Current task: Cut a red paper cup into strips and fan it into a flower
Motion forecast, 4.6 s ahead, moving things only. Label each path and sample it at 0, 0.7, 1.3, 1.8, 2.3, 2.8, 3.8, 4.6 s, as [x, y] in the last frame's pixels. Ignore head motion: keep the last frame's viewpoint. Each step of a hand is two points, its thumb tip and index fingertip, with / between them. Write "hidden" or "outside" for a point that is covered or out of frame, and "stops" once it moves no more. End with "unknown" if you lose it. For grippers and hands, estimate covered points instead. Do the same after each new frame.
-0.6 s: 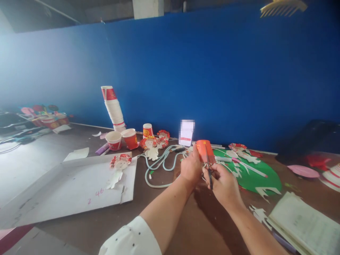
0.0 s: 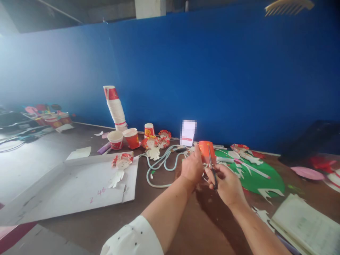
red paper cup cut into strips: [207, 152] [208, 153] [206, 151] [198, 147] [198, 148] [200, 148] [206, 151] [210, 153]
black-handled scissors: [213, 170] [215, 170] [213, 171] [205, 176] [205, 176] [206, 175] [210, 173] [214, 171]
left hand: [200, 162]/[196, 145] [204, 162]/[197, 145] [199, 160]/[195, 145] [192, 156]/[187, 142] [192, 157]/[188, 142] [193, 158]/[188, 143] [197, 160]/[194, 144] [207, 163]/[198, 146]
right hand: [204, 169]/[208, 171] [207, 168]/[211, 170] [205, 171]/[207, 169] [200, 177]/[203, 178] [199, 177]/[202, 177] [201, 176]/[204, 177] [203, 172]/[206, 173] [207, 168]/[209, 171]

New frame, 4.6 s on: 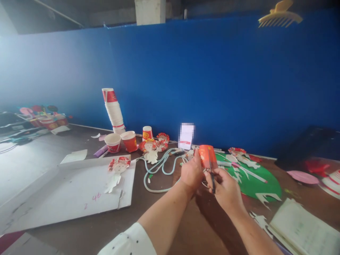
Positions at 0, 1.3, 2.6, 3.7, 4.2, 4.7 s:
red paper cup cut into strips: [208, 157] [207, 156] [198, 151] stops
black-handled scissors: [212, 176] [216, 173] [205, 180] stops
left hand: [205, 167]/[196, 149] [200, 164]/[197, 149] [192, 162]/[188, 147] stops
right hand: [205, 173]/[207, 176] [209, 170]/[212, 177] [197, 180]/[199, 179] stops

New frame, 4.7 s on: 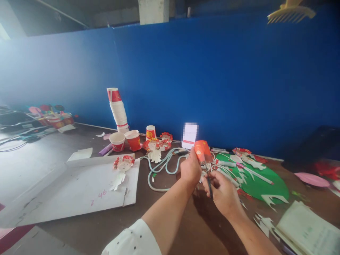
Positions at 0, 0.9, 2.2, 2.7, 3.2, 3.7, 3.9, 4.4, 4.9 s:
red paper cup cut into strips: [203, 152] [209, 154] [208, 155] [211, 157] [210, 156] [202, 151] [199, 150] [201, 151] [203, 150]
black-handled scissors: [209, 180] [214, 176] [216, 176] [218, 174] [220, 173] [212, 176] [208, 180] stops
left hand: [196, 160]/[191, 147] [203, 163]/[197, 148] [203, 165]/[198, 147] [207, 167]/[199, 149] [205, 164]/[199, 148] [195, 161]/[192, 146] [193, 160]/[190, 146] [195, 161]/[191, 146] [196, 161]/[191, 146]
right hand: [202, 179]/[205, 180] [204, 176]/[208, 175] [207, 174]/[210, 174] [209, 173]/[213, 173] [212, 170]/[215, 175] [204, 178]/[206, 176] [202, 182]/[203, 181] stops

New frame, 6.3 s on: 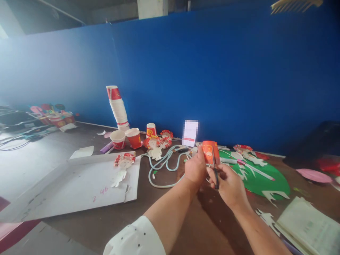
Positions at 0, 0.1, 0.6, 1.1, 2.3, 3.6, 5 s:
red paper cup cut into strips: [210, 152] [211, 152] [209, 152] [207, 152] [203, 149] [202, 148] [207, 151]
black-handled scissors: [215, 170] [216, 170] [219, 170] [219, 170] [212, 176] [209, 178] [212, 174]
left hand: [205, 163]/[199, 146] [206, 163]/[199, 146] [204, 161]/[198, 146] [201, 160]/[199, 147] [198, 158]/[195, 147] [196, 158]/[193, 146] [202, 160]/[197, 148]
right hand: [206, 170]/[210, 171] [206, 169]/[211, 171] [210, 168]/[213, 172] [211, 167]/[215, 174] [203, 175]/[205, 174] [202, 177]/[205, 177] [203, 172]/[206, 173]

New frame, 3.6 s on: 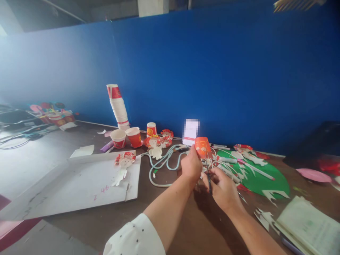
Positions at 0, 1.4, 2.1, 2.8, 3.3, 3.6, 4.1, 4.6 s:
red paper cup cut into strips: [203, 147] [208, 150] [212, 152] [209, 152] [208, 152] [209, 152] [201, 147] [202, 147]
black-handled scissors: [209, 177] [212, 173] [216, 170] [219, 169] [219, 168] [218, 169] [207, 176] [207, 177]
left hand: [196, 157]/[194, 146] [202, 159]/[197, 148] [206, 162]/[199, 146] [203, 160]/[201, 149] [203, 160]/[201, 151] [205, 160]/[202, 152] [195, 156]/[193, 148] [196, 156]/[193, 146]
right hand: [202, 176]/[206, 177] [204, 171]/[206, 172] [207, 168]/[211, 171] [211, 166]/[215, 172] [211, 167]/[215, 172] [210, 167]/[213, 169] [201, 177]/[203, 176] [200, 176]/[203, 176]

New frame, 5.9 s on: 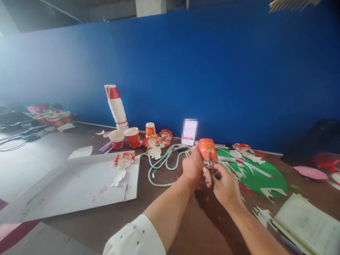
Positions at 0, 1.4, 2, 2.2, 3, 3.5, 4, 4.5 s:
red paper cup cut into strips: [207, 149] [206, 151] [206, 151] [205, 152] [199, 147] [196, 145] [214, 154] [218, 154]
black-handled scissors: [211, 171] [215, 168] [214, 169] [214, 171] [204, 178] [207, 176] [229, 162] [237, 163]
left hand: [203, 158]/[198, 148] [203, 160]/[198, 146] [200, 160]/[198, 146] [199, 161]/[198, 146] [194, 155]/[190, 144] [190, 155]/[188, 145] [207, 160]/[204, 146] [208, 153]/[203, 158]
right hand: [203, 170]/[206, 171] [207, 166]/[211, 171] [205, 168]/[208, 168] [205, 170]/[207, 168] [198, 179]/[200, 176] [200, 176]/[203, 175] [217, 162]/[220, 156] [224, 162]/[227, 157]

